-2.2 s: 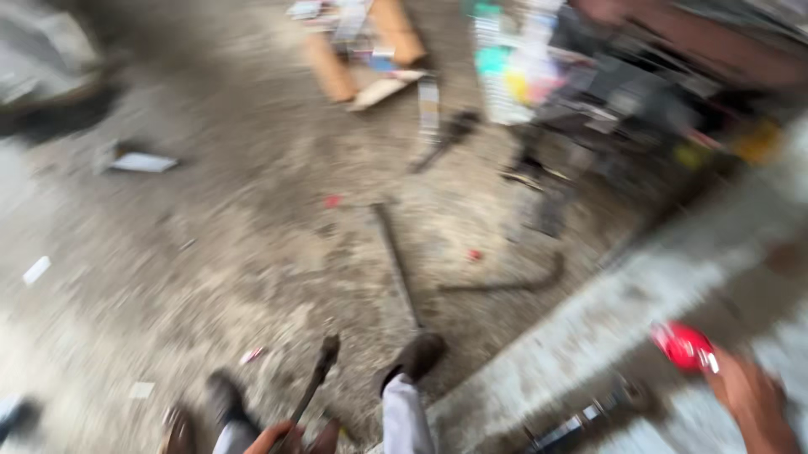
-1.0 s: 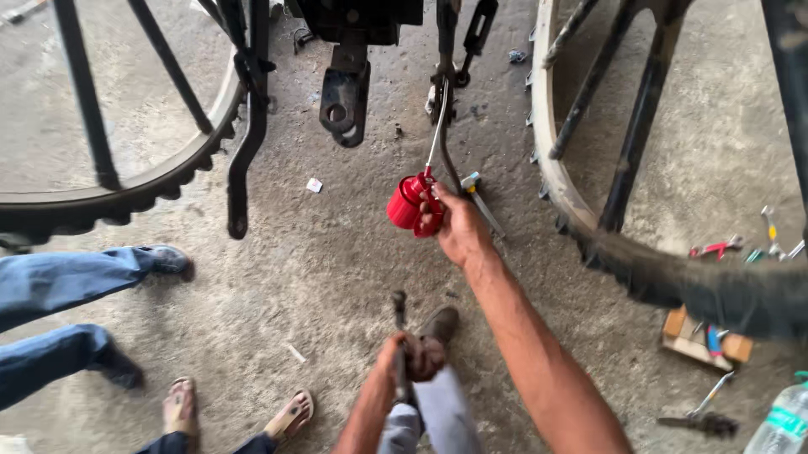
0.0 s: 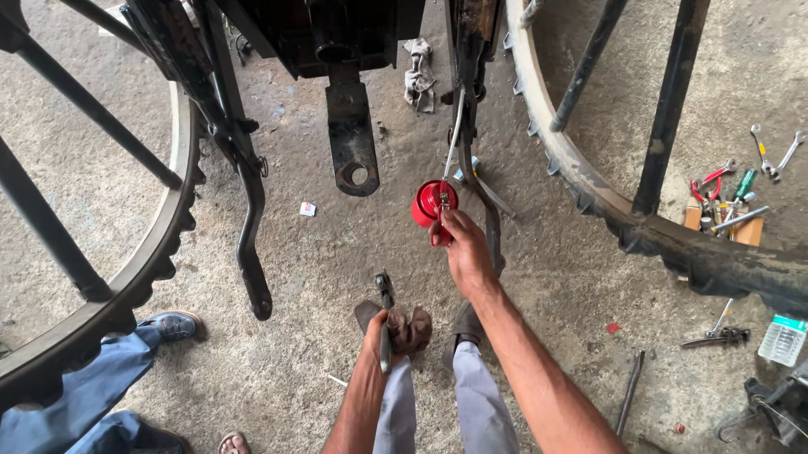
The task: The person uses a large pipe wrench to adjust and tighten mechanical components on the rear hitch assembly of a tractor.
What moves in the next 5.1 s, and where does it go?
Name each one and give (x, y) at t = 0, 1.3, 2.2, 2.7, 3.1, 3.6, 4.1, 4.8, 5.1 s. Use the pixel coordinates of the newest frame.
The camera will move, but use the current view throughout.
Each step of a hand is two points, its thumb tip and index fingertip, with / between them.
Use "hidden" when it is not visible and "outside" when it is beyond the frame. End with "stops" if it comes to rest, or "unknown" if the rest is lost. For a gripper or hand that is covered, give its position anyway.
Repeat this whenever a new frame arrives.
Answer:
red oil can: (434, 206) (442, 220) (446, 127) (446, 127) (444, 128) (444, 134) (433, 276) (352, 229) (327, 214)
large blue-handled pipe wrench: (385, 328) (383, 331) (387, 333) (381, 342) (379, 340) (382, 339) (384, 339) (332, 386) (344, 379)
brown rag: (410, 330) (408, 335) (412, 336) (406, 346) (405, 345) (407, 343) (408, 340) (359, 388) (372, 415)
left hand: (386, 312)/(398, 322) (384, 314)/(393, 328) (387, 318)/(403, 326) (383, 323)/(403, 330) (381, 327)/(403, 331) (382, 323)/(406, 330) (386, 322)/(402, 331) (340, 364)/(348, 366) (351, 380)/(361, 388)
right hand: (448, 215)/(439, 216) (458, 223)/(447, 224) (473, 129)/(456, 133) (480, 138)/(459, 140) (491, 117)/(467, 122) (490, 113)/(467, 126) (475, 263)/(461, 265) (371, 243)/(371, 242) (382, 300)/(380, 307)

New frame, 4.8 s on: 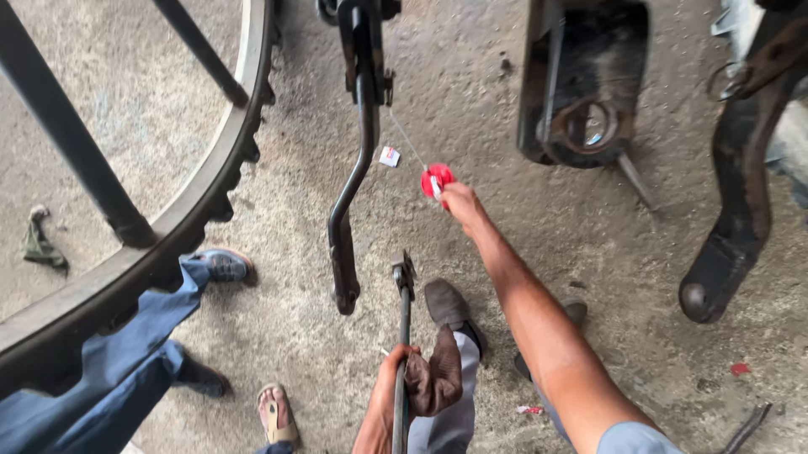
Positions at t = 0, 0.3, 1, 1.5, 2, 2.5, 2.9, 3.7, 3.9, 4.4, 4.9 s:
red oil can: (437, 182) (404, 173) stops
large blue-handled pipe wrench: (401, 372) (415, 364) (641, 337) (752, 243) (697, 155) (730, 104) outside outside outside outside outside
brown rag: (434, 378) (448, 411) outside outside (688, 404) (608, 384) outside outside outside outside outside
left hand: (411, 347)/(420, 350) (424, 367)/(435, 377) outside/(612, 442) outside/(787, 358) (695, 326)/(666, 294) (649, 305)/(616, 273) outside outside outside outside outside
right hand: (441, 197)/(440, 194) (456, 269)/(449, 276) (639, 330)/(629, 331) (721, 155)/(725, 165) (700, 110)/(694, 123) (759, 47)/(736, 70) outside outside outside outside outside

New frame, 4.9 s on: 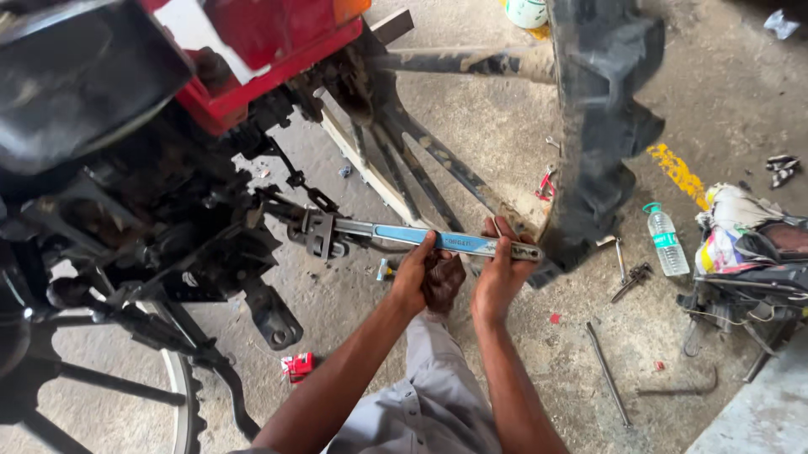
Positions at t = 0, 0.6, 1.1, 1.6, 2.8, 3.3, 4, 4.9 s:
large blue-handled pipe wrench: (414, 237) (403, 157) (383, 135) (385, 136) (409, 349) (378, 345) (367, 340) (361, 291)
brown rag: (443, 282) (446, 183) (414, 197) (390, 166) (406, 322) (374, 333) (366, 301) (358, 262)
left hand: (428, 228)/(441, 245) (428, 139)/(445, 148) (375, 162)/(394, 173) (351, 159)/(367, 156) (360, 300)/(365, 312) (358, 271)/(363, 283) (318, 288)/(331, 299) (314, 239)/(330, 249)
right hand: (505, 238)/(523, 232) (504, 90)/(520, 89) (465, 28)/(463, 25) (468, 34)/(467, 37) (441, 363)/(424, 368) (370, 383)/(374, 393) (384, 390)/(393, 374) (378, 331)/(390, 322)

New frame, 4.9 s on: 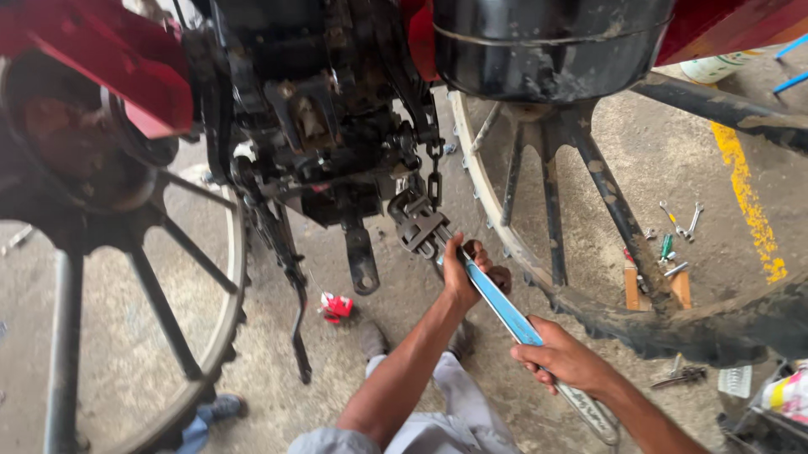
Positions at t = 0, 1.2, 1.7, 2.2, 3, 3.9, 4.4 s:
large blue-handled pipe wrench: (499, 305) (554, 238) (559, 182) (548, 177) (544, 239) (558, 331) (514, 309)
brown rag: (495, 275) (545, 216) (544, 194) (551, 193) (525, 236) (539, 287) (514, 277)
left hand: (461, 236)/(476, 251) (495, 194)/(516, 205) (486, 177)/(509, 180) (494, 178)/(529, 176) (488, 210)/(495, 220) (495, 256)/(499, 267) (482, 233)/(487, 245)
right hand: (515, 352)/(523, 347) (718, 294)/(690, 263) (694, 150)/(671, 151) (680, 131)/(666, 132) (655, 234)/(632, 229) (614, 343)/(572, 371) (531, 333)/(518, 333)

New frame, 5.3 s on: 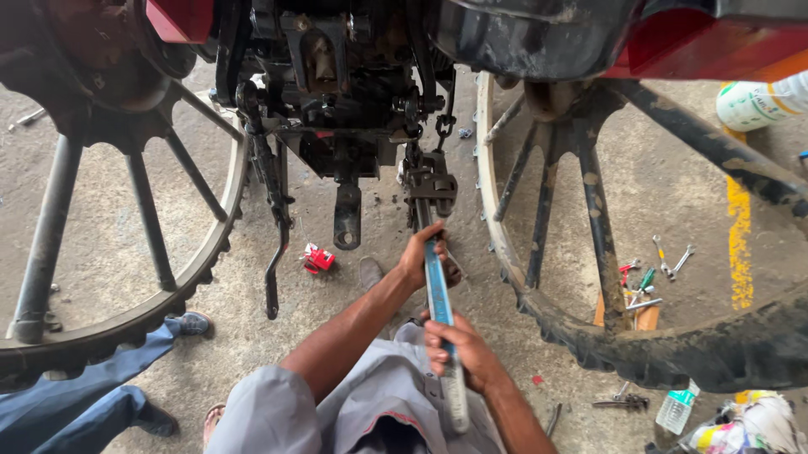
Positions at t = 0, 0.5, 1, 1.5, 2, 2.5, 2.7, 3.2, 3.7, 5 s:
large blue-handled pipe wrench: (437, 284) (417, 290) (421, 270) (422, 272) (440, 266) (371, 281) (363, 284) (365, 268) (355, 253) (350, 257)
brown rag: (449, 270) (432, 275) (433, 261) (427, 269) (405, 259) (320, 290) hidden hidden hidden (307, 286)
left hand: (438, 219)/(441, 234) (426, 231)/(421, 245) (429, 233)/(427, 249) (428, 237)/(429, 248) (447, 243)/(446, 249) (371, 299)/(360, 282) (353, 314)/(352, 316) (372, 326)/(377, 323) (353, 309)/(357, 304) (343, 309)/(340, 308)
right hand: (432, 322)/(427, 316) (410, 342)/(410, 340) (436, 221)/(418, 239) (436, 207)/(425, 224) (448, 213)/(440, 232) (370, 267)/(369, 267) (357, 255)/(356, 258) (357, 233)/(357, 238) (357, 218)/(356, 222) (364, 213)/(364, 217)

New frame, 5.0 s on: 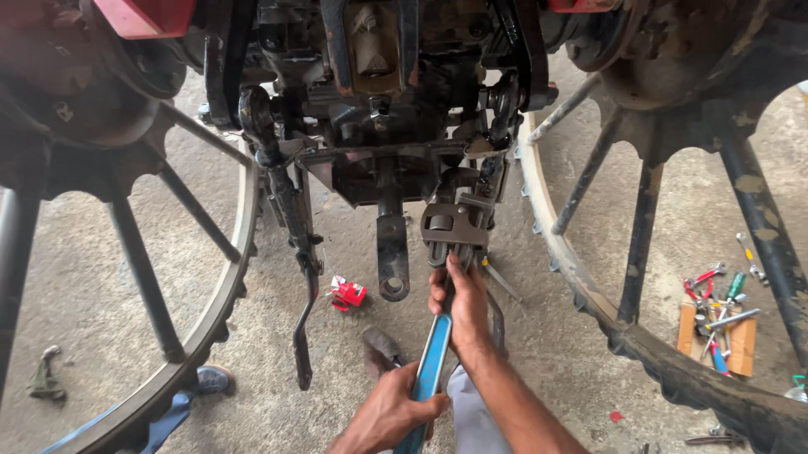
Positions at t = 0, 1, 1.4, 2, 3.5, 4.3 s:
large blue-handled pipe wrench: (441, 322) (445, 322) (444, 319) (433, 312) (416, 305) (408, 302)
brown rag: (385, 366) (426, 273) (427, 269) (422, 269) (412, 267) (410, 264)
left hand: (443, 403)/(432, 396) (438, 214)/(441, 223) (434, 214)/(446, 223) (440, 214)/(438, 221) (427, 219)/(440, 230) (413, 218)/(434, 242)
right hand: (454, 259)/(450, 261) (435, 314)/(431, 314) (437, 314)/(431, 309) (422, 307)/(419, 307) (399, 307)/(399, 304) (389, 301)/(388, 299)

